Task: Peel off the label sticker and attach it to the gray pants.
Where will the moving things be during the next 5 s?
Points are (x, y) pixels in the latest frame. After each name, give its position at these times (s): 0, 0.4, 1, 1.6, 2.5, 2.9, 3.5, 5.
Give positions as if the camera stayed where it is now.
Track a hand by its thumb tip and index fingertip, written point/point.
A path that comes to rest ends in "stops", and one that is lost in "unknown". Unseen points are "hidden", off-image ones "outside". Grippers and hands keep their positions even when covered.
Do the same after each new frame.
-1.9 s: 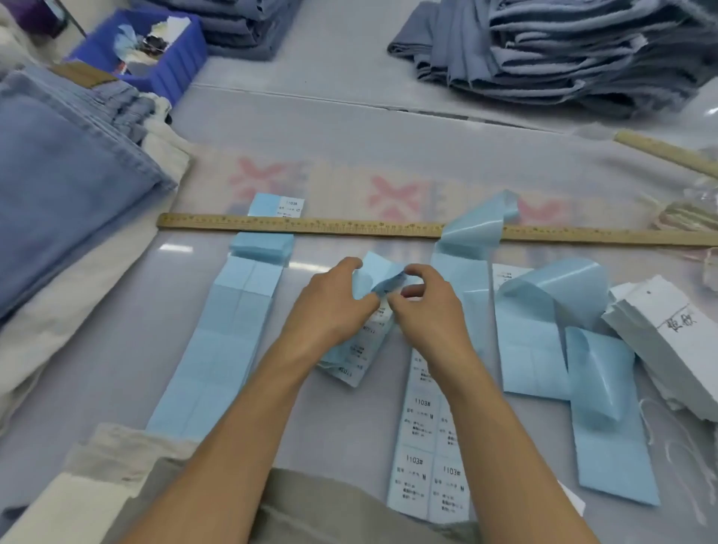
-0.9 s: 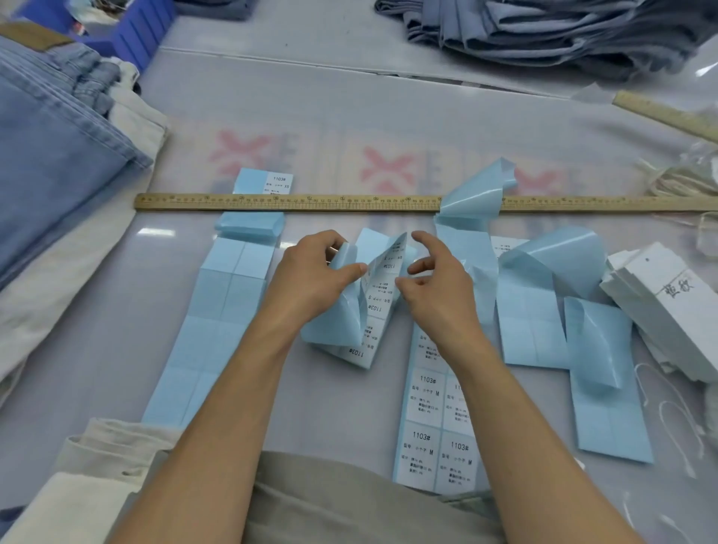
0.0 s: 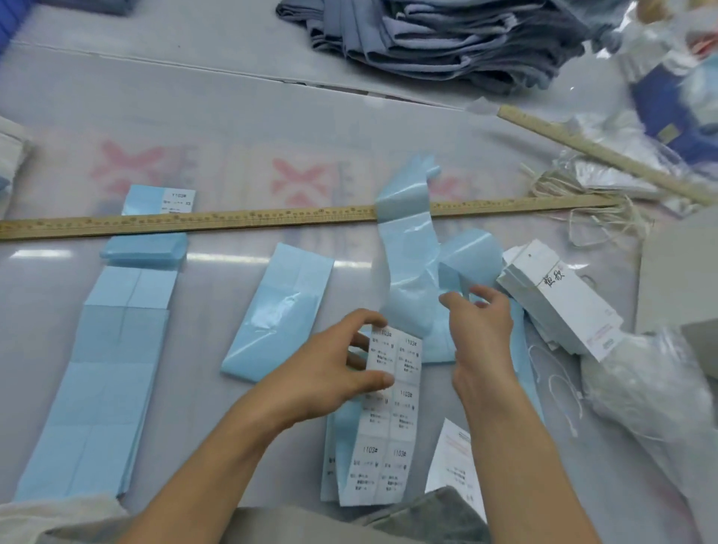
long blue strip with white labels: (395, 348) (349, 312) (358, 305) (344, 315) (345, 318) (367, 297) (387, 308) (387, 308)
small white label sticker: (381, 342) (325, 287) (334, 287) (334, 280) (333, 295) (333, 274) (292, 250) (539, 46)
left hand: (392, 376)/(391, 330) (341, 298)/(324, 262) (340, 296)/(334, 257) (345, 286)/(335, 260) (327, 279)/(329, 292) (309, 272)/(316, 288) (261, 247)/(273, 263) unknown
right hand: (444, 297)/(466, 288) (385, 268)/(399, 245) (386, 236)/(379, 256) (339, 258)/(345, 266) (335, 262)/(340, 274) (399, 246)/(400, 255) (303, 270)/(312, 239) (539, 111)/(540, 99)

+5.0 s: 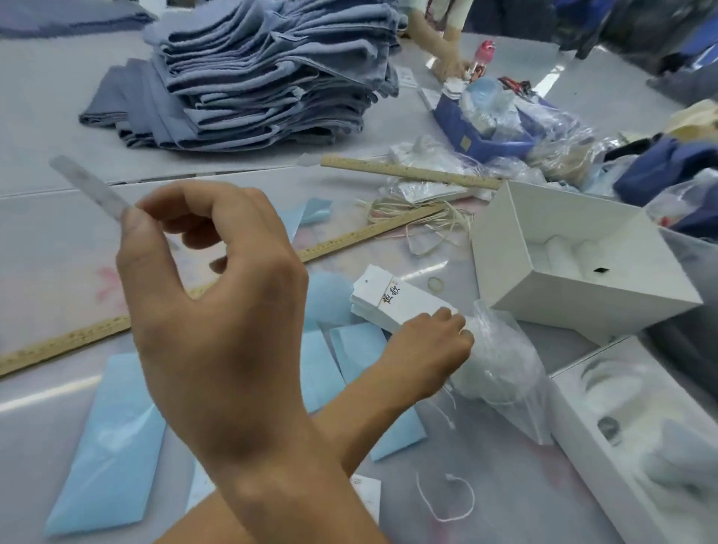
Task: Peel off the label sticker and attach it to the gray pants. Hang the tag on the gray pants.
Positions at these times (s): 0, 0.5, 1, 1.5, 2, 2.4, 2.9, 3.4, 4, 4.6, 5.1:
small white label sticker: (90, 187) (126, 118) (185, 6) hidden hidden hidden outside hidden outside outside hidden
white paper hang tag: (408, 303) (425, 337) (464, 415) outside hidden outside outside hidden outside outside hidden
white tag string: (448, 516) (448, 516) hidden hidden hidden hidden hidden hidden hidden hidden outside

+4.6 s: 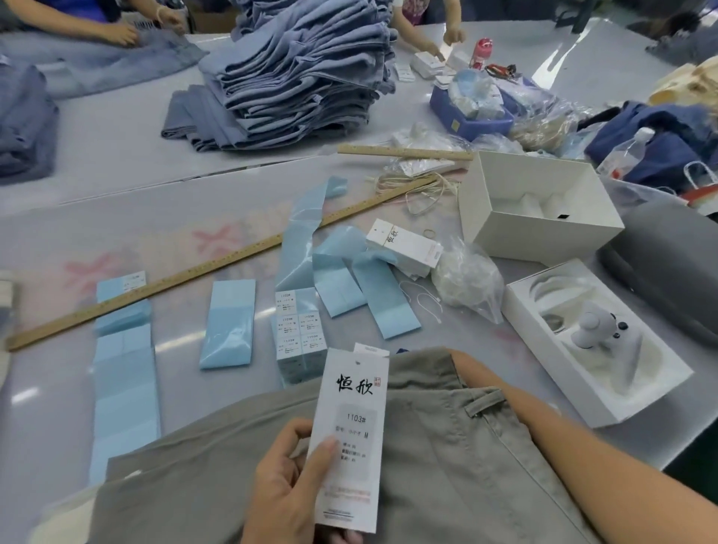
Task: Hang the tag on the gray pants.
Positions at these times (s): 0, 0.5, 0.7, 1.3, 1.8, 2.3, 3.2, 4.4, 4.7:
small white label sticker: (353, 440) (385, 457) (364, 469) (361, 482) (371, 490) (369, 517) (378, 534) outside outside
white paper hang tag: (349, 439) (383, 455) (359, 463) (358, 478) (371, 490) (366, 509) (382, 538) outside outside
white tag string: hidden (429, 321) (390, 405) (378, 459) (388, 460) (379, 450) (358, 421) (372, 484) (353, 459)
left hand: (338, 448)/(336, 445) (369, 471)/(351, 425) (361, 497)/(315, 380) (349, 458)/(335, 416) (353, 468)/(354, 429) (342, 435)/(335, 419) (311, 467)/(346, 417) (326, 459)/(341, 438) (305, 467)/(341, 447)
right hand: (448, 365)/(445, 363) (439, 320)/(437, 313) (406, 415)/(400, 408) (373, 468)/(378, 450) (378, 449)/(376, 438) (375, 442)/(373, 446) (354, 440)/(352, 444) (345, 472)/(358, 482) (346, 473)/(357, 485)

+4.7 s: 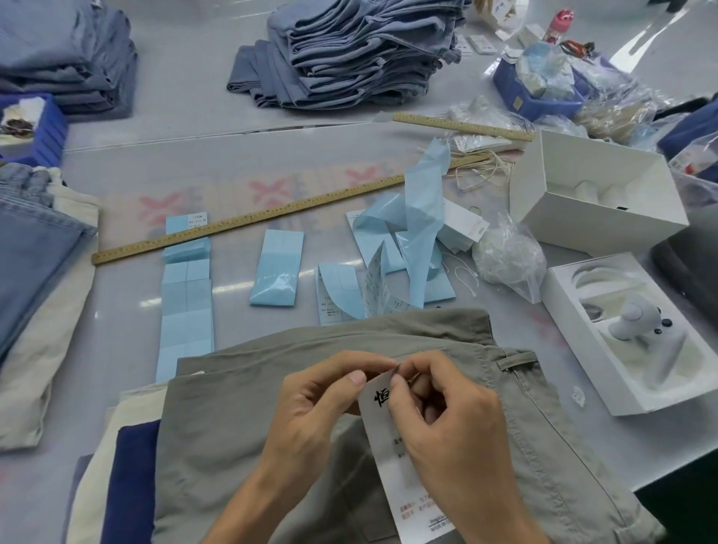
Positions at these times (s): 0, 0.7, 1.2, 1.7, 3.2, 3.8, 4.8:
small white label sticker: (402, 451) (407, 431) (444, 437) hidden hidden hidden hidden
white paper hang tag: (402, 458) (405, 431) (452, 442) (620, 402) (543, 414) (540, 416) (562, 433)
white tag string: (399, 372) (373, 357) (456, 364) (640, 352) (513, 359) (518, 362) (509, 365)
left hand: (359, 370)/(389, 363) (351, 348)/(360, 353) (412, 336)/(410, 336) (592, 313)/(592, 322) (499, 353)/(506, 353) (512, 354)/(506, 354) (497, 353)/(504, 353)
right hand: (392, 384)/(400, 394) (404, 365)/(394, 356) (414, 353)/(415, 345) (615, 340)/(611, 323) (510, 358)/(509, 360) (511, 359)/(506, 359) (515, 382)/(511, 367)

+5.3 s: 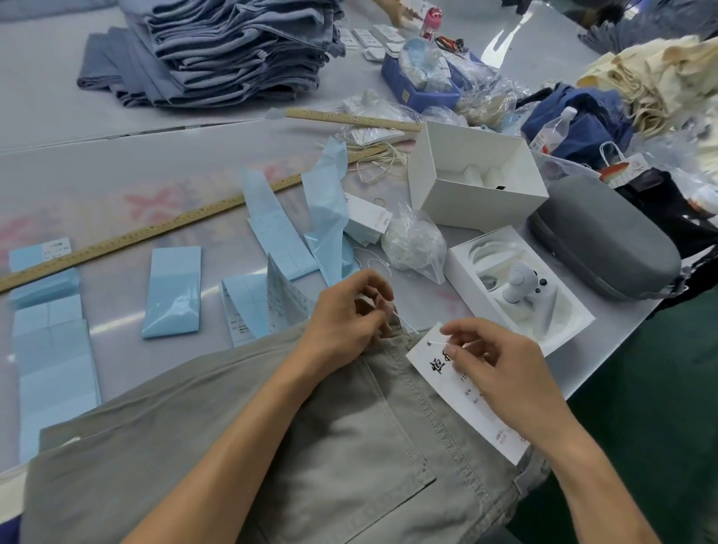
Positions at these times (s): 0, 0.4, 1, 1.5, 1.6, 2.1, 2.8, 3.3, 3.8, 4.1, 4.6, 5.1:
white paper hang tag: (469, 393) (488, 397) (450, 330) stops
white tag string: (404, 329) (409, 325) (408, 338) (401, 339) (401, 339) (419, 348) (418, 347) (417, 349) stops
left hand: (389, 308)/(389, 303) (390, 306)/(392, 288) (393, 338)/(399, 330) (394, 339)/(393, 327) (397, 343)/(395, 324) (402, 352)/(386, 330) (403, 356)/(387, 336) (402, 353)/(387, 334) (402, 352)/(386, 331) (400, 355)/(385, 335) (397, 357)/(381, 344) (406, 367)/(404, 346)
right hand: (446, 350)/(442, 335) (456, 352)/(450, 354) (403, 369)/(395, 339) (399, 370)/(405, 354) (397, 372)/(401, 355) (395, 371)/(407, 341) (395, 369)/(405, 344) (394, 371)/(403, 347) (394, 371)/(402, 347) (393, 371)/(401, 344) (399, 370)/(404, 352) (408, 358)/(416, 349)

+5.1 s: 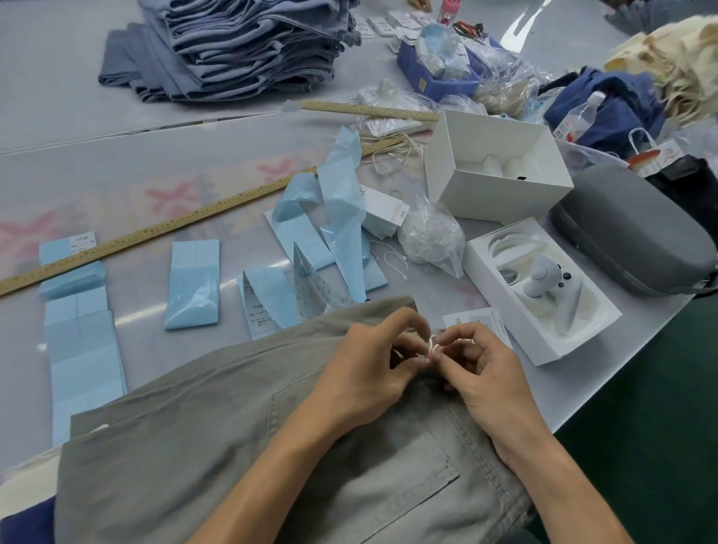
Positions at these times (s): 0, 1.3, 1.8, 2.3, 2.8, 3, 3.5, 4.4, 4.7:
long blue strip with white labels: (350, 275) (350, 275) (350, 275) (350, 275) (338, 275) (335, 279) (255, 264) (239, 275) (241, 274)
small white label sticker: hidden hidden (330, 396) (364, 397) (396, 397) (396, 397) hidden hidden hidden
white paper hang tag: (477, 323) (510, 373) (338, 391) (363, 415) (397, 389) stops
white tag string: (433, 347) (453, 332) (416, 337) (415, 332) (415, 332) (415, 332) hidden hidden hidden
left hand: (426, 361)/(424, 340) (390, 339)/(394, 332) (363, 359)/(363, 324) (287, 362)/(290, 374) (312, 295)/(318, 290) (275, 300)/(281, 295) (222, 313)/(234, 308) (263, 337)/(263, 330) (278, 341)/(286, 320)
right hand: (427, 352)/(436, 344) (511, 354)/(503, 342) (360, 429)/(333, 367) (316, 398)/(314, 344) (355, 266)/(374, 253) (338, 259)/(338, 258) (239, 284)/(243, 283) (242, 263)/(203, 265) (252, 262)/(232, 248)

